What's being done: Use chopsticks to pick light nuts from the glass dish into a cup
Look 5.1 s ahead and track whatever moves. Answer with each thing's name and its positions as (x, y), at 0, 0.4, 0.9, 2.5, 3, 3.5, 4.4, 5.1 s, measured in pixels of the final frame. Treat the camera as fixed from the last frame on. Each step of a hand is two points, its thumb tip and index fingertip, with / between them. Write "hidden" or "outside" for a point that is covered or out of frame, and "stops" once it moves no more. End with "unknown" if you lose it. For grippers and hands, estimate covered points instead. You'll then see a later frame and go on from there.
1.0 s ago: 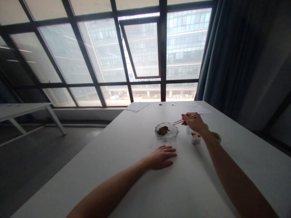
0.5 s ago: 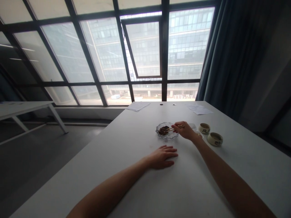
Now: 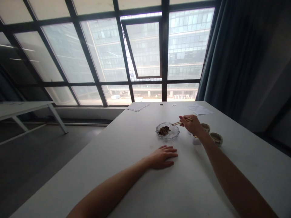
pair of wooden chopsticks: (182, 122) (201, 117) (182, 123) (201, 117) (180, 124) (179, 127) hidden (173, 128)
small nut: (172, 125) (192, 123) hidden hidden hidden hidden hidden hidden
right hand: (178, 117)/(181, 124) (197, 111)/(199, 118) (178, 120)/(180, 125) (198, 109)/(199, 116) (177, 120)/(180, 125) (177, 120)/(179, 127) unknown

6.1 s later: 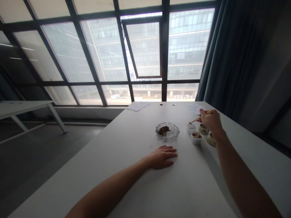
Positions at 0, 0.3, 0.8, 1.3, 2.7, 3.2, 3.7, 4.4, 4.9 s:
pair of wooden chopsticks: (201, 117) (199, 117) (178, 124) (176, 127) hidden (180, 122) (175, 127) (200, 117) (185, 119)
right hand: (198, 109)/(198, 115) (195, 110)/(196, 116) (175, 121)/(179, 126) (173, 122)/(176, 128) unknown

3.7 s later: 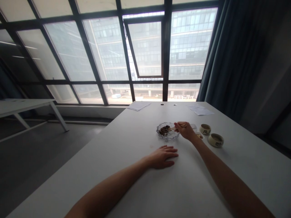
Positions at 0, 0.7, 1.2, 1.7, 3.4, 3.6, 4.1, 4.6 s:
pair of wooden chopsticks: (176, 128) (201, 118) (187, 120) (177, 128) (180, 127) stops
right hand: (174, 124)/(177, 130) (197, 112)/(199, 118) (184, 115)/(185, 121) (174, 124)/(179, 130) (178, 121)/(180, 126) stops

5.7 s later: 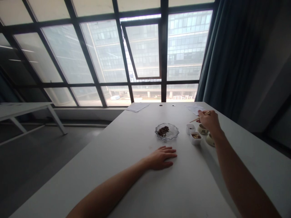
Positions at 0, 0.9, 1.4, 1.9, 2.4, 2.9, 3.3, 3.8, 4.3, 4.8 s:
pair of wooden chopsticks: (200, 117) (175, 128) (187, 119) (197, 119) (177, 126) (176, 127) (188, 116) (199, 119) (197, 117) (179, 124)
small nut: hidden hidden hidden hidden hidden hidden (173, 118) (188, 125) hidden hidden
right hand: (197, 110)/(197, 116) (173, 123)/(175, 129) (184, 111)/(186, 118) (194, 112)/(195, 117) (174, 122)/(175, 126) (174, 121)/(175, 127) (189, 108)/(189, 115) (197, 111)/(198, 117) (193, 110)/(195, 115) (176, 120)/(178, 125)

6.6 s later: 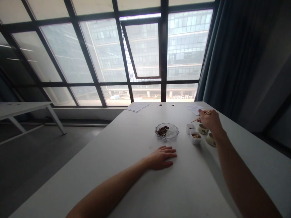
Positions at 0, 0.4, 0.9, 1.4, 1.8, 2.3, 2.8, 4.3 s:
pair of wooden chopsticks: (201, 117) (188, 118) (175, 127) (176, 126) (188, 118) (197, 116) (176, 126) (202, 116)
right hand: (197, 110)/(198, 116) (186, 111)/(186, 117) (172, 124)/(174, 128) (174, 120)/(175, 127) (185, 110)/(185, 117) (192, 109)/(194, 115) (173, 122)/(176, 127) (199, 109)/(200, 114)

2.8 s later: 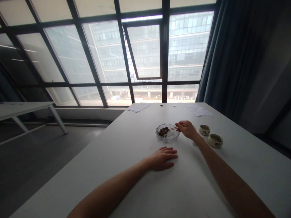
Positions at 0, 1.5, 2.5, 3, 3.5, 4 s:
pair of wooden chopsticks: (177, 127) (202, 118) (181, 125) (177, 130) stops
right hand: (174, 124)/(177, 128) (199, 111)/(201, 116) (178, 121)/(180, 125) (173, 127)/(174, 131) (175, 124)/(177, 130) (173, 127)/(176, 131)

